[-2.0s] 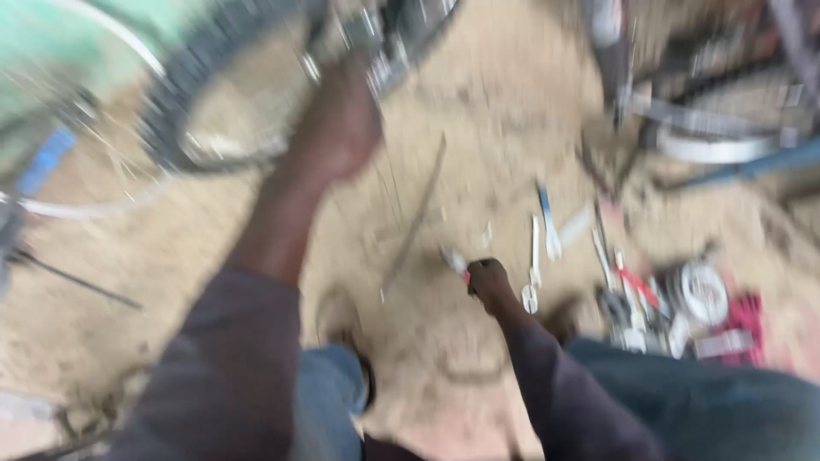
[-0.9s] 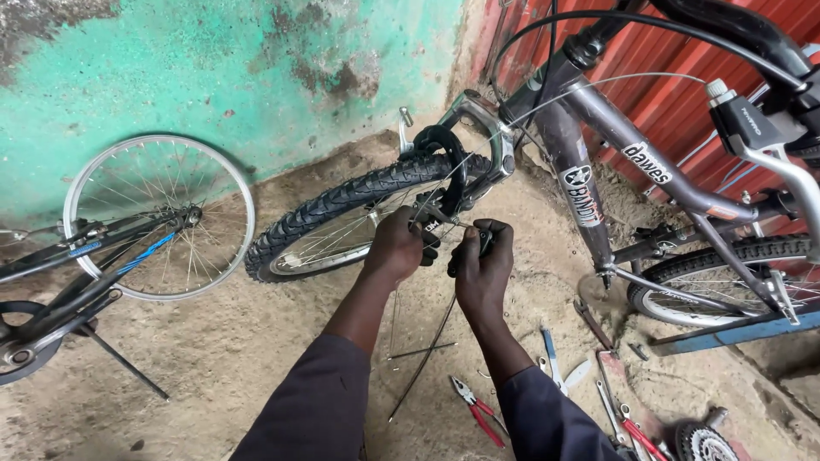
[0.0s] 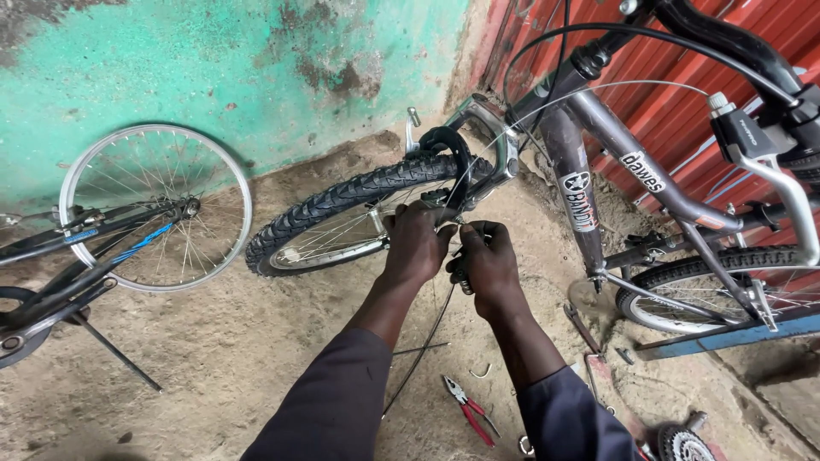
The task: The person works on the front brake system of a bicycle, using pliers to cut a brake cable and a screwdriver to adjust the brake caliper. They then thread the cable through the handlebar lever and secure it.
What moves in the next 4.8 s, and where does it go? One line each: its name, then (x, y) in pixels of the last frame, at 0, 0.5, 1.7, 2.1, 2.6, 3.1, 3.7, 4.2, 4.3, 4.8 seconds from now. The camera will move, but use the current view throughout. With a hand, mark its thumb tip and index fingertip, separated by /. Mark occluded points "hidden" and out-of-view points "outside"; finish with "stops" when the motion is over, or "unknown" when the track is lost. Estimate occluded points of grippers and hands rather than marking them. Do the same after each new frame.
black folding multi-tool: (464, 262) (480, 234) (479, 235) (493, 242) (496, 255) (491, 240) (493, 240) (494, 244) (495, 258) (496, 245)
left hand: (454, 232)/(457, 218) (459, 220)/(462, 227) (374, 207)/(363, 178) (384, 212)/(365, 174) (460, 244)/(452, 237) (451, 225)/(460, 215) (451, 225)/(462, 214) (463, 221)/(457, 215) (461, 220)/(456, 213) (449, 223)/(456, 215)
right hand: (469, 224)/(470, 229) (464, 243)/(476, 230) (494, 248)/(486, 237) (479, 267)/(492, 247) (494, 231)/(484, 243) (492, 254)/(494, 226) (486, 250)/(483, 218) (479, 254)/(483, 241) (489, 231)/(481, 242) (483, 261)/(491, 230)

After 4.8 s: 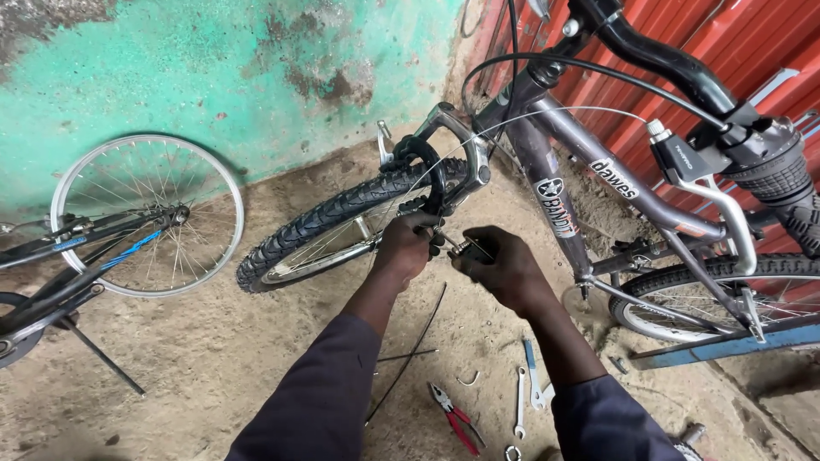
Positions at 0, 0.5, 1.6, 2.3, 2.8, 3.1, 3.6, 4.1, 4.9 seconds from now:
black folding multi-tool: (471, 251) (478, 246) (485, 248) (488, 251) (487, 243) (478, 253) (483, 324) (479, 452) (479, 452)
black brake cable with curved metal end: (496, 141) (496, 141) (496, 141) (496, 141) (496, 141) (496, 141) (496, 141) (507, 153) (523, 154)
left hand: (429, 228)/(437, 220) (443, 225)/(440, 222) (460, 229)/(467, 270) (422, 224)/(420, 234) (427, 239)/(431, 233) (426, 236)/(435, 218) (428, 235)/(444, 221) (436, 237)/(442, 221) (438, 219)/(445, 212)
right hand: (458, 267)/(468, 236) (445, 257)/(467, 231) (464, 265)/(471, 241) (462, 260)/(478, 245) (452, 257)/(467, 249) (469, 271)/(462, 245) (468, 337)/(482, 329) (457, 221)/(443, 232) (537, 207)/(531, 206)

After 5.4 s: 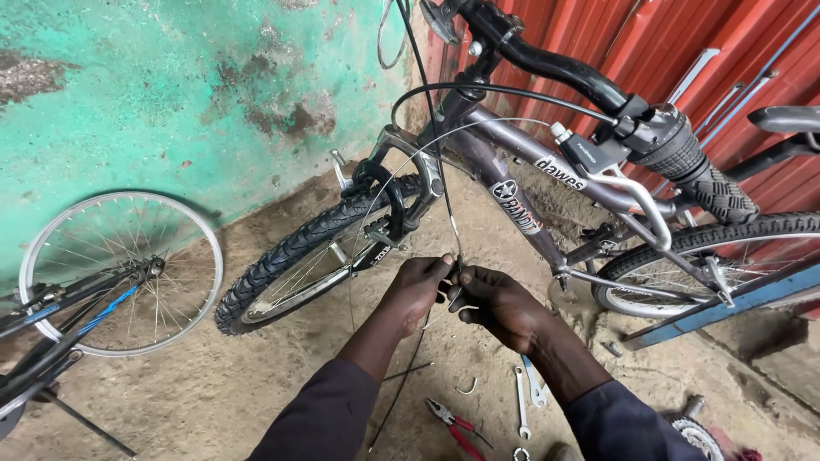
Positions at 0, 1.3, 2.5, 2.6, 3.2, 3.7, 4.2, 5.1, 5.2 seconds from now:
black brake cable with curved metal end: (446, 199) (394, 232) (395, 231) (393, 233) (388, 230) (395, 225) (392, 234) (404, 234) (408, 235)
left hand: (443, 256)/(453, 283) (472, 269)/(479, 277) (470, 267)/(471, 287) (465, 264)/(466, 285) (460, 257)/(470, 272) (463, 260)/(477, 265) (465, 266)/(476, 279) (473, 267)/(482, 286) (480, 267)/(484, 292)
right hand: (459, 275)/(453, 281) (497, 260)/(491, 271) (495, 262)/(488, 269) (491, 261)/(485, 269) (504, 246)/(494, 258) (513, 240)/(501, 248) (491, 249)/(484, 265) (494, 238)/(491, 261) (494, 242)/(494, 265)

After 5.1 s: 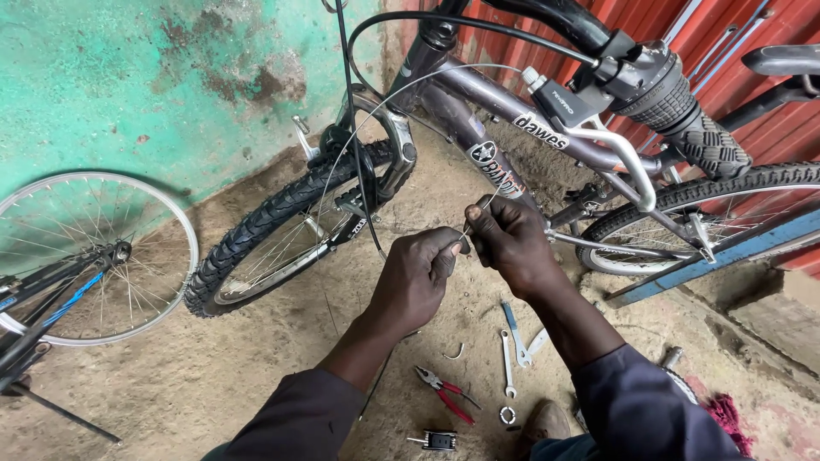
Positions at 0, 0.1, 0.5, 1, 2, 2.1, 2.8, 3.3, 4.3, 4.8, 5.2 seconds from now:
black brake cable with curved metal end: (365, 207) (368, 209) (374, 208) (366, 208) (356, 205) (353, 203) (355, 200) (354, 201) (361, 200) (347, 201) (350, 205)
left hand: (450, 239)/(461, 259) (458, 239)/(463, 266) (460, 241)/(471, 266) (453, 244)/(455, 273) (447, 238)/(449, 250) (447, 238)/(448, 250) (434, 231)/(434, 246) (441, 240)/(442, 252) (437, 228)/(445, 246) (435, 232)/(436, 247) (437, 235)/(443, 248)
right hand: (472, 207)/(470, 231) (473, 211)/(473, 236) (474, 211)/(474, 233) (472, 218)/(471, 234) (477, 207)/(476, 230) (478, 205)/(476, 228) (469, 237)/(468, 225) (473, 233)/(474, 213) (456, 227)/(474, 236) (464, 238)/(476, 192) (464, 227)/(469, 224)

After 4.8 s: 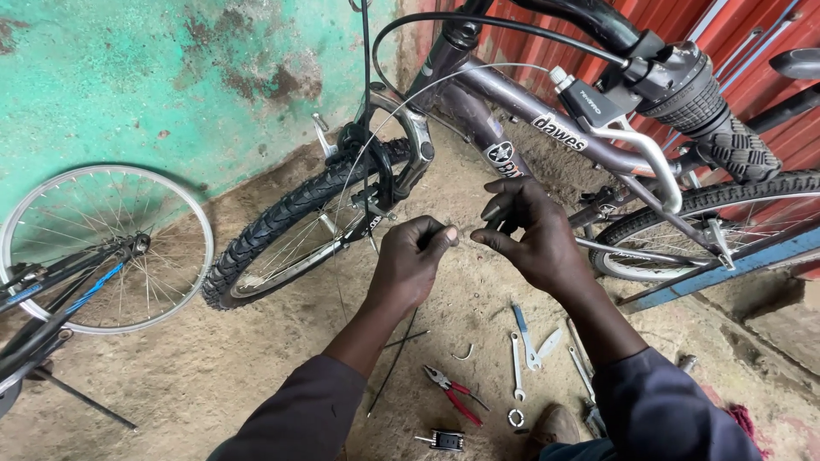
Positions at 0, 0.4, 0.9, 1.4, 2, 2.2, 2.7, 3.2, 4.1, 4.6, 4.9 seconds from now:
red-handled pliers: (452, 391) (452, 391) (452, 391) (452, 391) (455, 385) (453, 357) (462, 254) (450, 251) (448, 254) (448, 255) (441, 257)
black brake cable with curved metal end: (366, 199) (370, 202) (375, 203) (329, 189) (314, 205) (319, 192) (340, 188) (340, 184) (342, 181) (341, 181) (344, 175)
left hand: (452, 231)/(453, 246) (454, 234)/(460, 247) (457, 237)/(462, 249) (454, 250)/(457, 250) (427, 243)/(433, 242) (425, 242)/(427, 237) (427, 234)/(430, 231) (424, 232)/(428, 230) (428, 235)/(427, 236) (427, 233)/(428, 235) (432, 227)/(416, 244)
right hand: (481, 238)/(495, 193) (482, 227)/(487, 224) (471, 222)/(482, 223) (472, 254)/(472, 247) (459, 406)/(465, 388) (449, 356)/(460, 374) (465, 277)/(447, 278) (446, 279)/(433, 274) (444, 277)/(443, 291) (444, 277)/(445, 289) (440, 283)/(454, 283)

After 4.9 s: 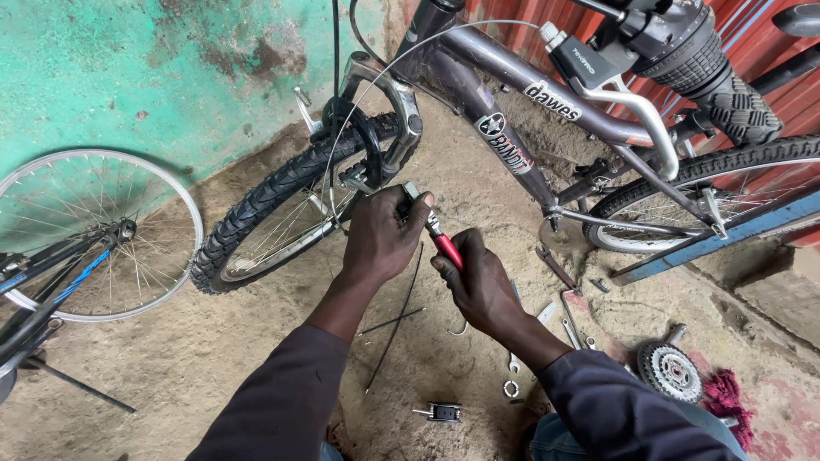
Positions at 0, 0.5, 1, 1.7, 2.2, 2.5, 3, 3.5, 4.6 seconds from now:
red-handled pliers: (437, 233) (455, 230) (453, 232) (452, 234) (466, 234) (469, 242) (483, 207) (472, 221) (470, 373)
black brake cable with curved metal end: (332, 147) (335, 162) (329, 166) (339, 157) (344, 158) (349, 161) (356, 165) (351, 152) (370, 201)
left hand: (427, 201)/(411, 220) (431, 213)/(431, 209) (430, 213)/(431, 215) (448, 219)/(431, 222) (473, 222)/(453, 222) (472, 230)/(452, 229) (480, 225)/(436, 168) (448, 220)/(434, 170) (430, 283)/(439, 234)
right hand: (436, 260)/(451, 260) (445, 246)/(440, 240) (443, 247)/(440, 249) (443, 248)/(450, 257) (458, 245)/(462, 257) (462, 251)/(465, 264) (459, 218)/(447, 220) (439, 224)/(443, 223) (438, 297)/(429, 265)

